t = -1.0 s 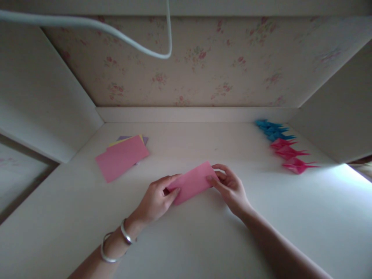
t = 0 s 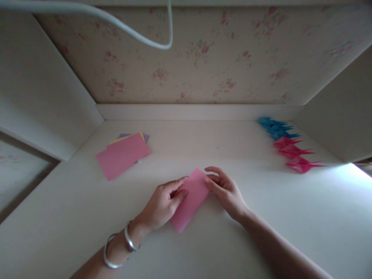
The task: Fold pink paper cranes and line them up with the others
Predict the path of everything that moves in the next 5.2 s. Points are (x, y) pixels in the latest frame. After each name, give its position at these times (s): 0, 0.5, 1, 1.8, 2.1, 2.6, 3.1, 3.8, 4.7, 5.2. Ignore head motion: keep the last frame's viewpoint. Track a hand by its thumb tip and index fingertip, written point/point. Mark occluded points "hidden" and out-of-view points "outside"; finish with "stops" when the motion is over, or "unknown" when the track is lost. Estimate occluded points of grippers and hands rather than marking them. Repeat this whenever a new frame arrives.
pink origami paper: (191, 198) (190, 199) (190, 200) (190, 201) (191, 199) (194, 196) (195, 197) (194, 193) (195, 190) (195, 189)
right hand: (205, 178)/(205, 172) (203, 178)/(204, 172) (204, 178)/(204, 172) (204, 177)/(205, 173) (204, 177)/(204, 173) (207, 174)/(208, 170) (210, 173)/(209, 168) (210, 171)/(203, 180) (202, 181)/(199, 196) (195, 193)/(191, 208)

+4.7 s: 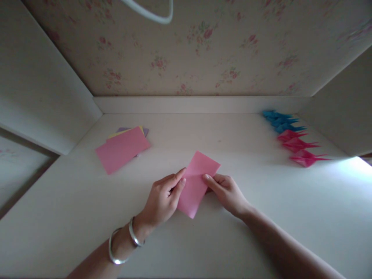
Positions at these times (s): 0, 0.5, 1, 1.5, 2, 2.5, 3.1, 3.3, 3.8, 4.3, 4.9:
pink origami paper: (196, 184) (196, 183) (196, 180) (195, 179) (197, 188) (192, 181) (196, 173) stops
left hand: (184, 181)/(189, 169) (182, 181)/(187, 169) (180, 179)/(180, 165) (181, 178)/(181, 168) (184, 183)/(187, 174) (180, 179)/(182, 177) (187, 190)/(193, 188) (189, 188)/(192, 191) (190, 185)/(188, 195) (190, 184)/(186, 193) (190, 182)/(179, 175)
right hand: (203, 175)/(200, 189) (196, 187)/(192, 201) (191, 197)/(189, 212) (190, 204)/(188, 219) (213, 168)/(211, 184) (206, 187)/(198, 177) (205, 187)/(200, 194) (206, 185)/(200, 188) (207, 179)/(203, 182) (207, 174)/(210, 172) (206, 173)/(202, 169)

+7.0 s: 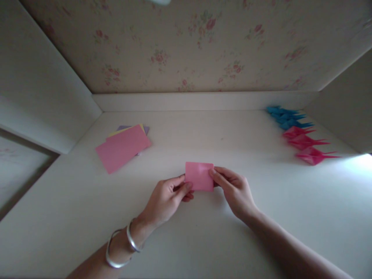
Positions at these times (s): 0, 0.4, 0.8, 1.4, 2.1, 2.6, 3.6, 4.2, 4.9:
pink origami paper: (199, 176) (201, 177) (200, 172) (204, 174) (200, 173) (196, 171) (208, 186) (189, 175) (188, 175)
left hand: (194, 184)/(196, 189) (193, 183)/(195, 192) (192, 181)/(194, 191) (195, 184)/(200, 191) (193, 182)/(198, 183) (188, 177)/(193, 177) (204, 198)/(203, 179) (190, 176)/(192, 189) (189, 178)/(190, 185)
right hand: (210, 170)/(204, 171) (213, 169)/(207, 172) (208, 177)/(199, 175) (196, 184)/(201, 178) (203, 184)/(202, 167) (215, 166)/(208, 165) (207, 183)/(204, 177) (210, 185)/(202, 183) (206, 197)/(201, 189)

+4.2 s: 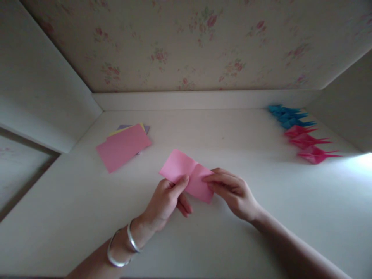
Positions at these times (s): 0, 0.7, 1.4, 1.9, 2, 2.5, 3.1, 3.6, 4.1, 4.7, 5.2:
left hand: (191, 175)/(193, 189) (190, 177)/(191, 184) (200, 186)/(202, 183) (201, 187)/(203, 192) (201, 187)/(202, 193) (193, 178)/(194, 185) (196, 185)/(190, 175) (195, 186)/(190, 178) (195, 185)/(189, 179) (196, 183)/(189, 175) (200, 186)/(203, 187)
right hand: (211, 184)/(203, 182) (207, 196)/(202, 188) (210, 176)/(208, 180) (209, 176)/(211, 178) (209, 176)/(211, 177) (209, 175)/(208, 175) (210, 176)/(210, 173) (210, 176)/(209, 173) (210, 176)/(209, 174) (211, 174)/(211, 172) (209, 175)/(211, 175)

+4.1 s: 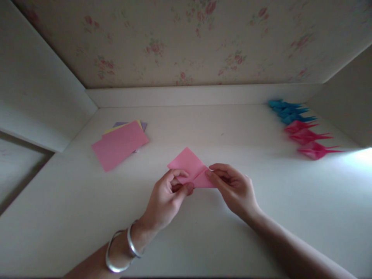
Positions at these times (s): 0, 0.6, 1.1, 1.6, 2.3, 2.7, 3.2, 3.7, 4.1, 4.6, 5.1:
pink origami paper: (192, 170) (192, 166) (192, 173) (193, 170) (191, 170) (192, 171) (189, 177) (188, 172) (189, 175) (189, 174) (186, 170)
left hand: (193, 184)/(187, 177) (194, 181)/(187, 173) (198, 184)/(201, 185) (195, 185)/(202, 196) (194, 183)/(198, 196) (197, 184)/(201, 199) (198, 186)/(201, 201) (194, 181)/(196, 196) (197, 186)/(197, 206) (198, 184)/(201, 198) (192, 180)/(190, 193)
right hand: (208, 174)/(207, 171) (209, 172)/(209, 169) (208, 173)/(210, 172) (210, 170)/(213, 172) (207, 172)/(210, 163) (208, 171)/(211, 167) (206, 176)/(208, 168) (201, 180)/(201, 174) (196, 183)/(197, 213) (219, 163)/(207, 181) (210, 172)/(205, 162)

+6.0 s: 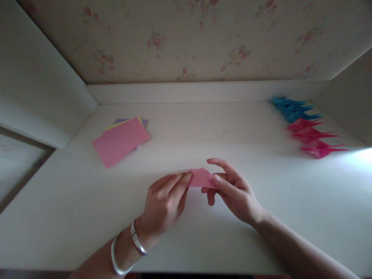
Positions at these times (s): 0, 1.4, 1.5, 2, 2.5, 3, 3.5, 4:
pink origami paper: (199, 177) (191, 166) (193, 165) (198, 166) (199, 168) stops
left hand: (184, 186)/(197, 176) (189, 173)/(186, 158) (187, 172)/(184, 156) (192, 180)/(194, 175) (193, 180)/(192, 169) (195, 178)/(194, 175) (197, 179)/(195, 175) (197, 179)/(196, 179)
right hand: (215, 175)/(208, 162) (208, 175)/(206, 179) (208, 174)/(207, 180) (211, 172)/(210, 178) (211, 173)/(212, 180) (212, 172)/(213, 172) (203, 178)/(207, 166) (206, 173)/(206, 166)

